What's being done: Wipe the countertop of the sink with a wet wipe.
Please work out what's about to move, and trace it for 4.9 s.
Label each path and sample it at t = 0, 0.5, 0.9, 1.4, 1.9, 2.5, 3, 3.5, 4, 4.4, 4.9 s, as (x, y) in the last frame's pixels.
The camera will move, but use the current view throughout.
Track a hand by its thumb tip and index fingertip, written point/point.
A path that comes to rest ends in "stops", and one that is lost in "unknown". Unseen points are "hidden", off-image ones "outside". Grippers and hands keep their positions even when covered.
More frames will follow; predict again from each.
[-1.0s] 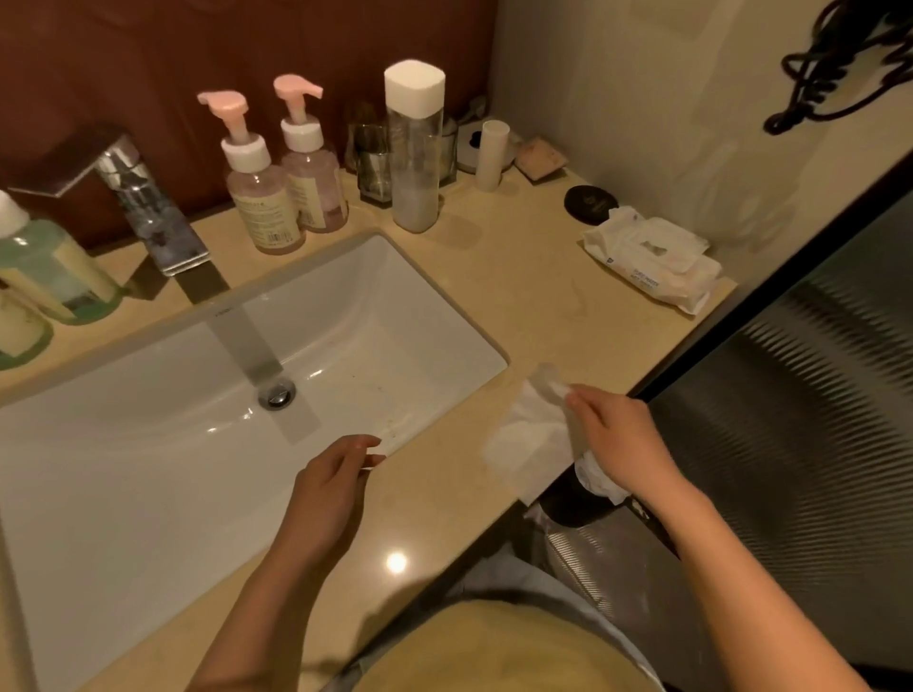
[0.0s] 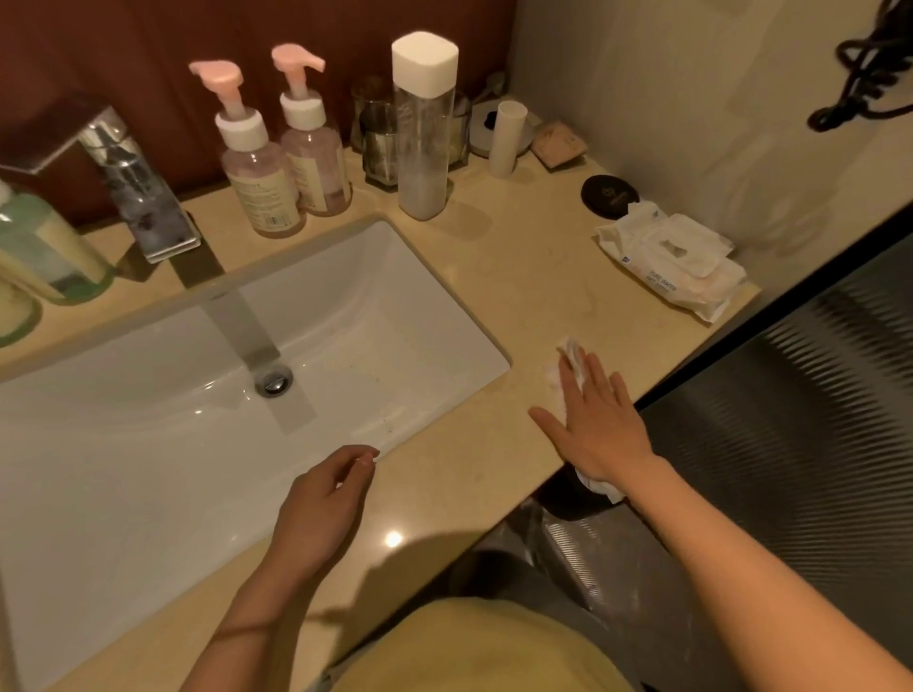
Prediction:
white wet wipe: (569, 374) (457, 467) (530, 448) (515, 414) (594, 344) (533, 396) (519, 347) (457, 221) (526, 344) (570, 241) (525, 209)
left hand: (369, 451)/(382, 453) (368, 460)/(382, 460) (367, 466)/(381, 463) (428, 416)/(431, 401) (504, 382)/(485, 378) (487, 363)/(470, 415) (466, 351)/(479, 391) (486, 345)/(482, 393) (511, 327)/(523, 377) (513, 328)/(517, 375) (514, 338)/(519, 383)
right hand: (533, 408)/(567, 353) (417, 527)/(452, 440) (497, 488)/(530, 416) (499, 472)/(494, 398) (583, 389)/(579, 324) (520, 448)/(520, 388) (530, 395)/(501, 339) (442, 255)/(438, 220) (544, 391)/(527, 360) (554, 268)/(552, 234) (500, 243)/(509, 204)

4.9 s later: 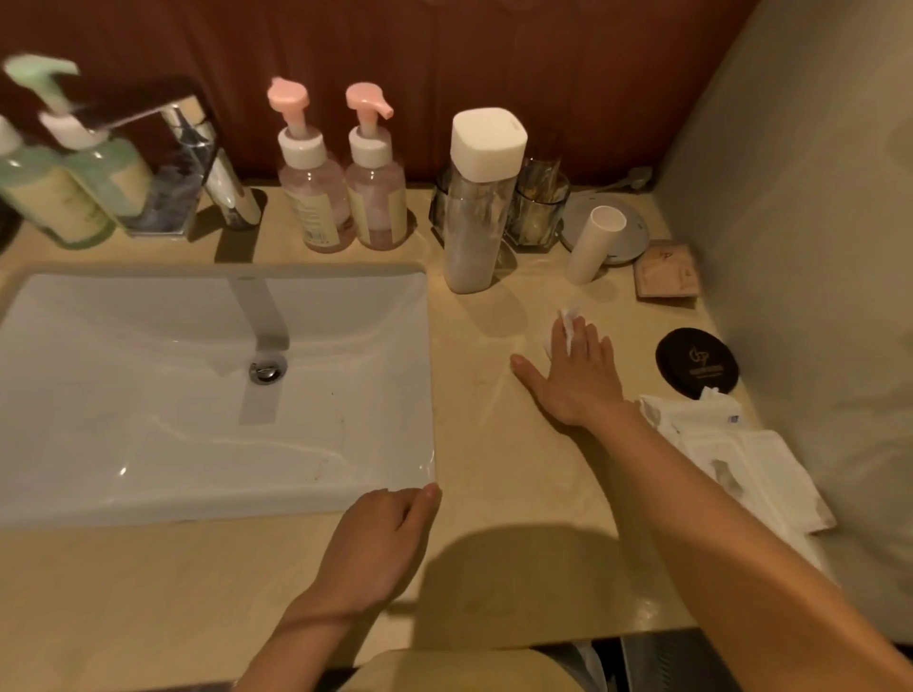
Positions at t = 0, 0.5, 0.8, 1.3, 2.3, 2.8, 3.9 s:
white wet wipe: (568, 332) (567, 539) (590, 431) (518, 441) (572, 523) (390, 586) outside
left hand: (435, 479)/(403, 535) (435, 477)/(402, 531) (439, 484)/(407, 538) (430, 521)/(435, 526) (364, 527)/(388, 488) (339, 526)/(368, 497) outside
right hand: (512, 357)/(560, 317) (488, 596)/(557, 560) (505, 467)/(578, 416) (451, 481)/(508, 420) (502, 533)/(576, 495) (331, 667)/(374, 581) outside

